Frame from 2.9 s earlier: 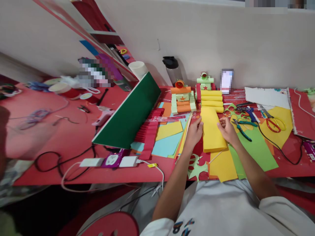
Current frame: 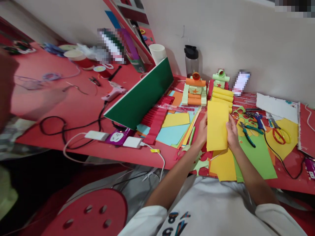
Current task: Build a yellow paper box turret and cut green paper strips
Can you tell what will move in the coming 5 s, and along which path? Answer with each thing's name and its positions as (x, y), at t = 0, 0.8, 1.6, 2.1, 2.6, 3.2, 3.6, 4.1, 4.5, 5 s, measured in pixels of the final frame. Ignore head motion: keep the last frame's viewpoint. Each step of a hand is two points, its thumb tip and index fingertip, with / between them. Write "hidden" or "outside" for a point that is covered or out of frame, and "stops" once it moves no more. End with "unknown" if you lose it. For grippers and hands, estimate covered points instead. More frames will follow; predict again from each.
folded yellow paper sheet: (218, 126) (221, 125) (227, 123) (231, 129) (227, 134) (224, 131) (225, 132) (226, 133) stops
right hand: (226, 122)/(228, 113) (229, 122)/(230, 115) (235, 120)/(229, 117) (243, 120)/(233, 114) (218, 137)/(215, 124) (216, 135)/(213, 120) (219, 134)/(217, 120) (218, 134)/(215, 121) (220, 135)/(217, 121) (219, 136)/(217, 123)

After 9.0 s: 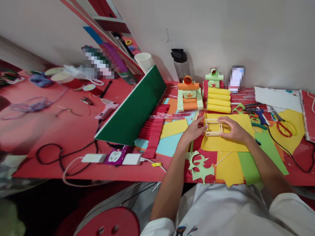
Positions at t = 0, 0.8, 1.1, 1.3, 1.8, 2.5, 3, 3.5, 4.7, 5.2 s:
left hand: (208, 125)/(205, 116) (210, 126)/(206, 116) (210, 126)/(207, 116) (210, 126)/(207, 116) (210, 126)/(207, 116) (209, 126)/(207, 116) (207, 125)/(208, 120) (207, 129)/(204, 125) unknown

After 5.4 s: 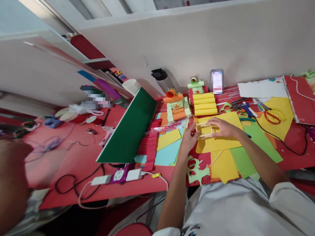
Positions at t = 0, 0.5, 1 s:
left hand: (200, 130)/(195, 122) (202, 132)/(202, 123) (208, 135)/(206, 126)

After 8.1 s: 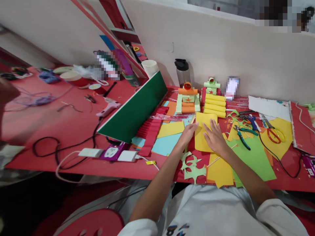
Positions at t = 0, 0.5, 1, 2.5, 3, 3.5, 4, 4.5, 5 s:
folded yellow paper sheet: (205, 132) (205, 132) (206, 132) (208, 131) (210, 130) (217, 121) (218, 131) (218, 134) (213, 134)
left hand: (199, 122)/(205, 124) (203, 127)/(202, 122) (200, 126)/(198, 115) (204, 125)/(204, 120) (204, 123)/(206, 119) (209, 127)/(214, 113) (207, 133)/(218, 126) (208, 135)/(217, 128) (211, 136)/(214, 127)
right hand: (203, 133)/(203, 124) (203, 133)/(203, 123) (211, 129)/(210, 119) (214, 127)/(220, 117) (216, 129)/(222, 116) (230, 123)/(233, 114) (225, 126)/(225, 120) (224, 133)/(221, 127) (209, 138)/(209, 119)

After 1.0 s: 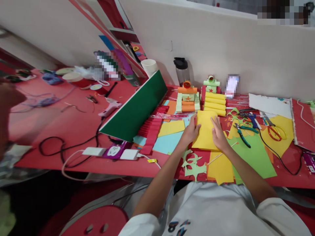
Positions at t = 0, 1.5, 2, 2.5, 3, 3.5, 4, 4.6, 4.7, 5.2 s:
folded yellow paper sheet: (206, 130) (209, 129) (210, 128) (217, 119) (218, 129) (218, 132) (213, 132) (209, 133) (210, 133) (208, 129)
left hand: (200, 124)/(198, 113) (204, 124)/(204, 118) (204, 121)/(206, 117) (209, 125)/(213, 111) (207, 131)/(218, 124) (208, 133)/(217, 126) (211, 134)/(214, 125) (213, 136)/(207, 129) (212, 136)/(206, 129) (208, 132)/(207, 120)
right hand: (211, 128)/(210, 117) (214, 125)/(220, 115) (216, 127)/(222, 114) (229, 121)/(233, 112) (225, 124)/(225, 118) (224, 131)/(221, 125) (209, 136)/(209, 118) (206, 136)/(211, 128) (206, 136)/(210, 128) (208, 133)/(212, 124)

